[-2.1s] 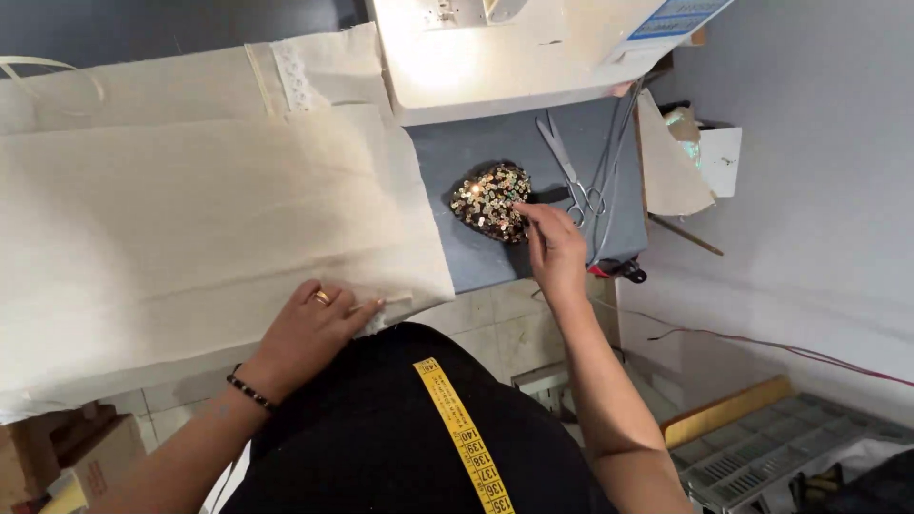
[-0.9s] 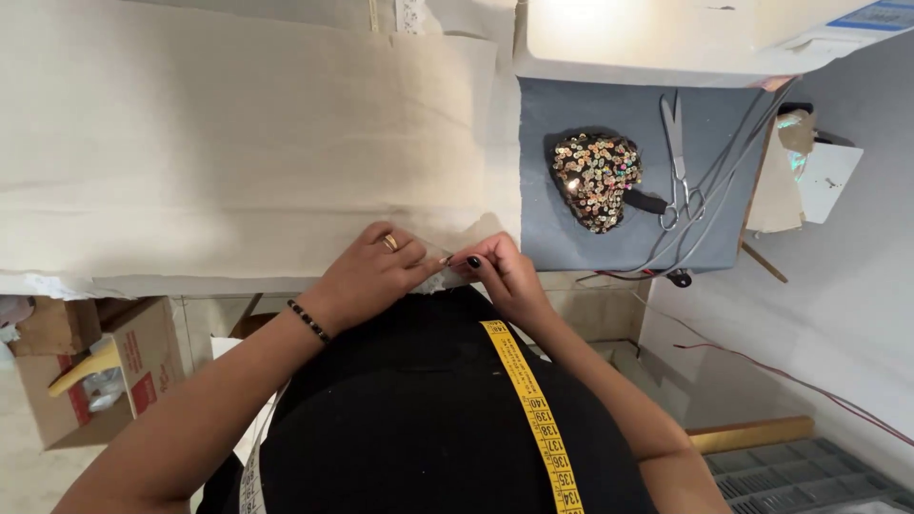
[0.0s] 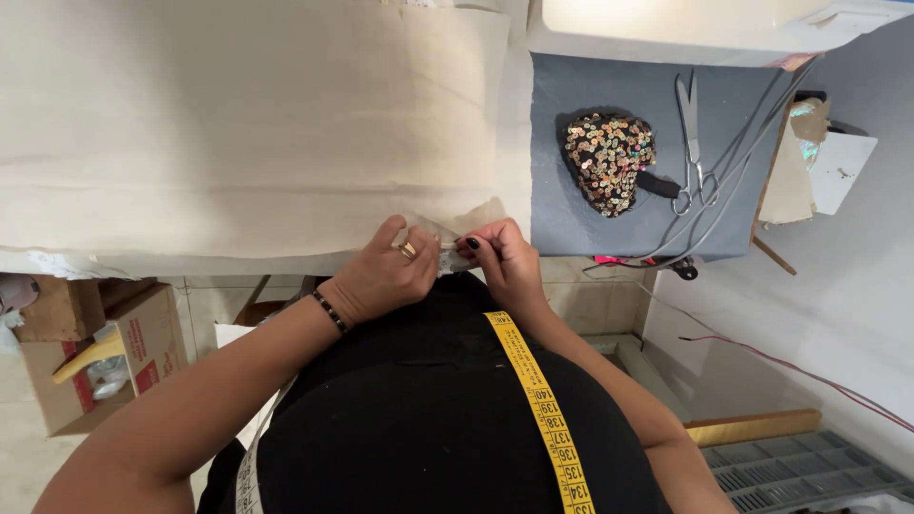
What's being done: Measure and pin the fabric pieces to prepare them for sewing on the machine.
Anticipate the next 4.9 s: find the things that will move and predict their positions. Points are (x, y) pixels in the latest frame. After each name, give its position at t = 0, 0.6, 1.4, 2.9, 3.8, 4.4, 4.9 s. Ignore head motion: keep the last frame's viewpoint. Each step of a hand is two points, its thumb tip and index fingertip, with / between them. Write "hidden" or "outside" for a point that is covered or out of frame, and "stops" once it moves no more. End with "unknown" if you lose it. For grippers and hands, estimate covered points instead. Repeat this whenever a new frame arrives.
cream fabric panel: (228, 128) (232, 131) (235, 130) (204, 140) (171, 135) (182, 143) (194, 135)
left hand: (435, 248)/(431, 244) (438, 252)/(431, 249) (440, 251)/(436, 246) (363, 244)/(368, 233) (333, 253)/(334, 252) (345, 243)/(347, 242) (349, 233)/(337, 240)
right hand: (469, 238)/(471, 243) (468, 238)/(469, 245) (471, 250)/(469, 245) (509, 231)/(496, 236) (388, 241)/(381, 241) (389, 245)/(393, 240) (394, 244)/(407, 240)

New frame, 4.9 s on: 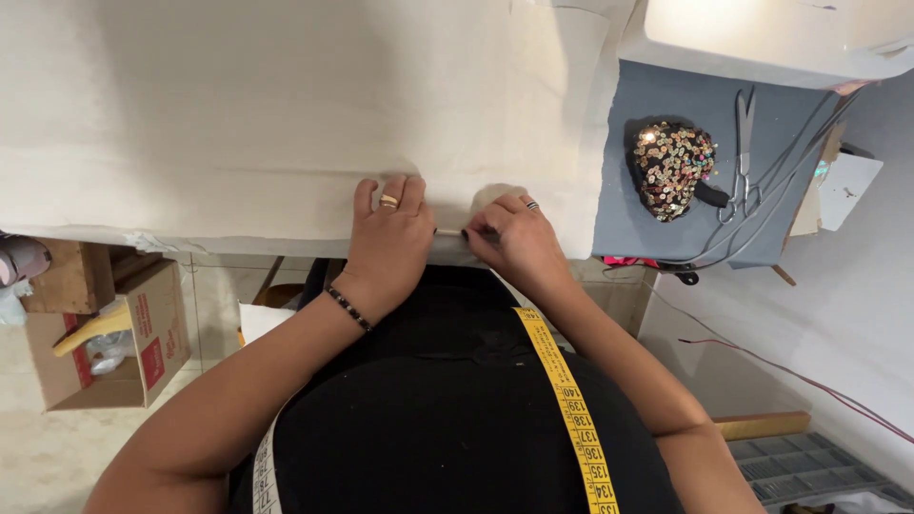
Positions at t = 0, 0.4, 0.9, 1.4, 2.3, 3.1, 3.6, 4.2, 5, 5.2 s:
left hand: (423, 221)/(412, 227) (419, 222)/(410, 228) (421, 222)/(407, 222) (422, 219)/(402, 220) (443, 238)/(442, 239) (426, 237)/(428, 230) (430, 247)/(417, 253) (395, 236)/(418, 234) (413, 228)/(397, 237) (407, 222)/(391, 237)
right hand: (466, 234)/(478, 232) (480, 221)/(477, 217) (480, 228)/(466, 227) (469, 237)/(445, 235) (512, 244)/(497, 237) (451, 234)/(454, 227) (449, 240)/(451, 233) (450, 235)/(447, 235) stops

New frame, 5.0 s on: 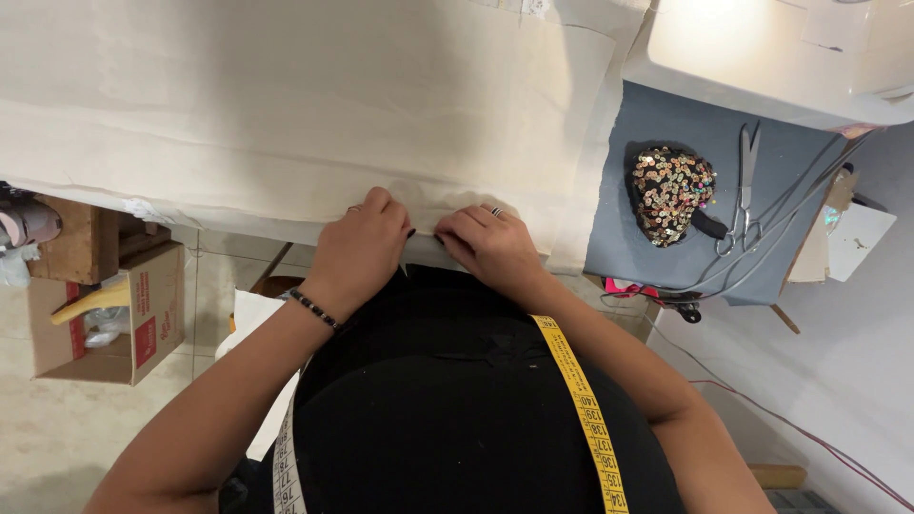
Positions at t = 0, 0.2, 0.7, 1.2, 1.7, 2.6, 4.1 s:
left hand: (407, 225)/(390, 233) (402, 219)/(384, 232) (395, 225)/(382, 231) (387, 235)/(387, 235) (396, 229)/(390, 230) (406, 224)/(405, 244) (423, 227)/(419, 248)
right hand: (440, 230)/(440, 228) (446, 231)/(440, 229) (441, 236)/(427, 234) (421, 240)/(420, 234) (413, 232)/(421, 227) (460, 229)/(448, 226) (470, 215)/(461, 209)

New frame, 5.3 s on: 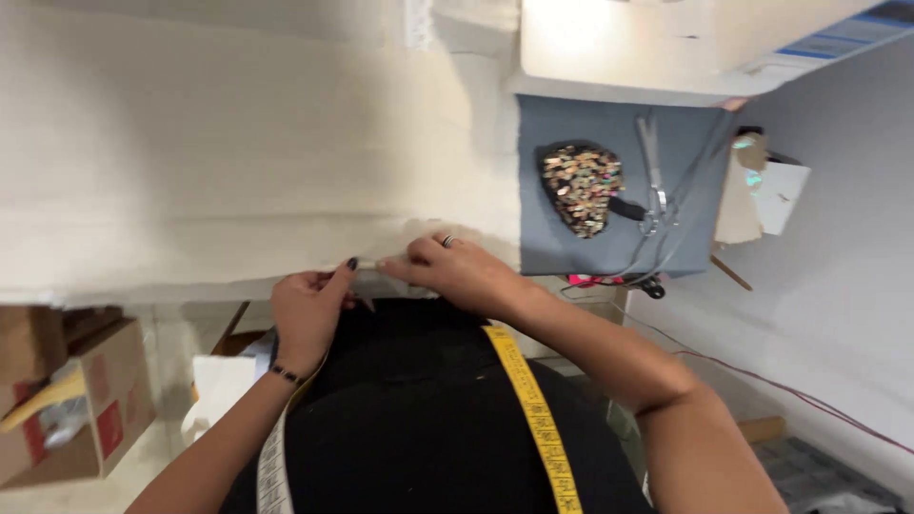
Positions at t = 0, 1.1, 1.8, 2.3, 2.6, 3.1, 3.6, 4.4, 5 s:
cream fabric panel: (228, 157) (195, 163) (193, 161) (200, 159) (200, 158) (195, 156) (196, 155) (197, 156) (203, 160)
small sewing pin: hidden (598, 179) (379, 269) (372, 269) (371, 268) (378, 268) (372, 268) (374, 267) hidden
right hand: (421, 273)/(382, 262) (611, 186)/(611, 186) (388, 261)/(382, 263) (390, 261)/(388, 260) (384, 262)/(383, 260) (389, 275)/(383, 266) (388, 268)/(378, 265) (391, 268)/(378, 265) (461, 259)/(464, 250)

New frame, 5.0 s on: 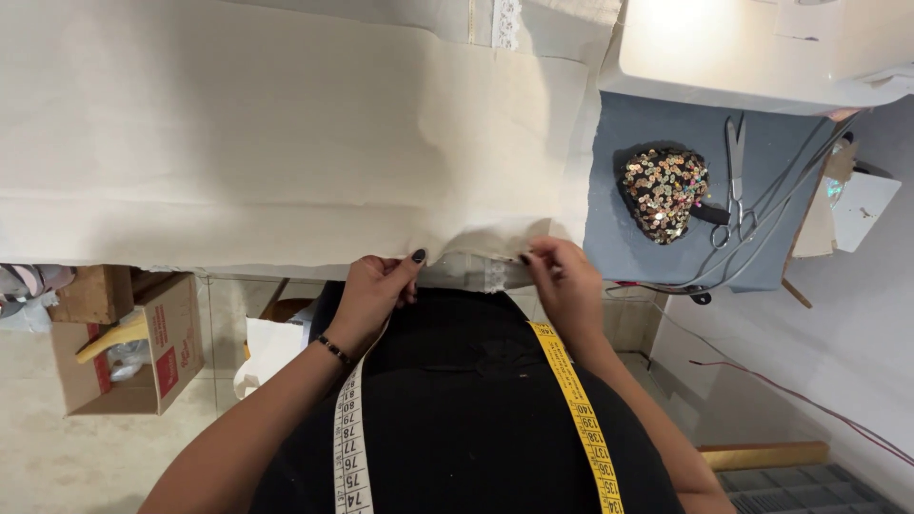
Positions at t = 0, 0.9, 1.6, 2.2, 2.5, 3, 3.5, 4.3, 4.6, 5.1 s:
cream fabric panel: (283, 140) (296, 143) (303, 149) (272, 153) (250, 142) (216, 79) (189, 76) (206, 84) (209, 89) (218, 88)
left hand: (423, 253)/(411, 290) (419, 246)/(409, 278) (396, 248)/(397, 283) outside outside outside (252, 243)/(247, 228) (278, 251)/(290, 245) (283, 234)/(295, 228) (289, 217)/(293, 224)
right hand: (524, 255)/(528, 247) (524, 270)/(527, 264) (556, 269)/(560, 264) (557, 267)/(556, 266) (555, 270)/(553, 275) (529, 263)/(531, 265) (333, 247)/(329, 225) (332, 232)/(333, 223) (359, 236)/(349, 232) (408, 245)/(407, 228)

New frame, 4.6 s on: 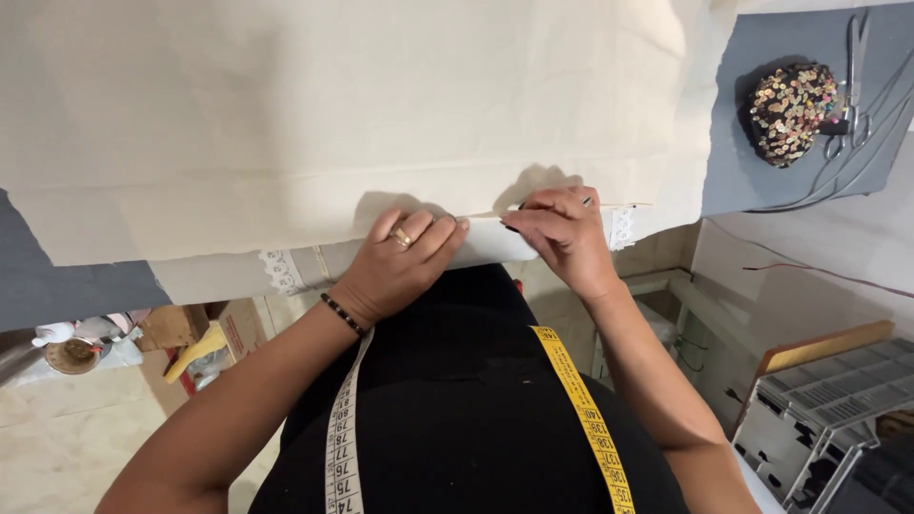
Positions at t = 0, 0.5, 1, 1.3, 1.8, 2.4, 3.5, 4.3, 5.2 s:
cream fabric panel: (350, 97) (359, 94) (360, 98) (356, 100) (358, 99) (354, 98) (349, 98) (336, 114) (332, 106)
left hand: (452, 236)/(459, 227) (461, 218)/(462, 224) (460, 212)/(458, 222) (460, 216)/(458, 221) (466, 208)/(451, 208) (461, 213)/(444, 207) (462, 211)/(445, 210) (424, 224)/(418, 228) (437, 213)/(416, 218)
right hand: (514, 223)/(507, 220) (559, 222)/(562, 205) (503, 222)/(505, 216) (497, 224)/(503, 217) (498, 217)/(507, 211) (522, 210)/(523, 205) (477, 215)/(479, 206) (473, 216)/(457, 220) (459, 226)/(460, 222)

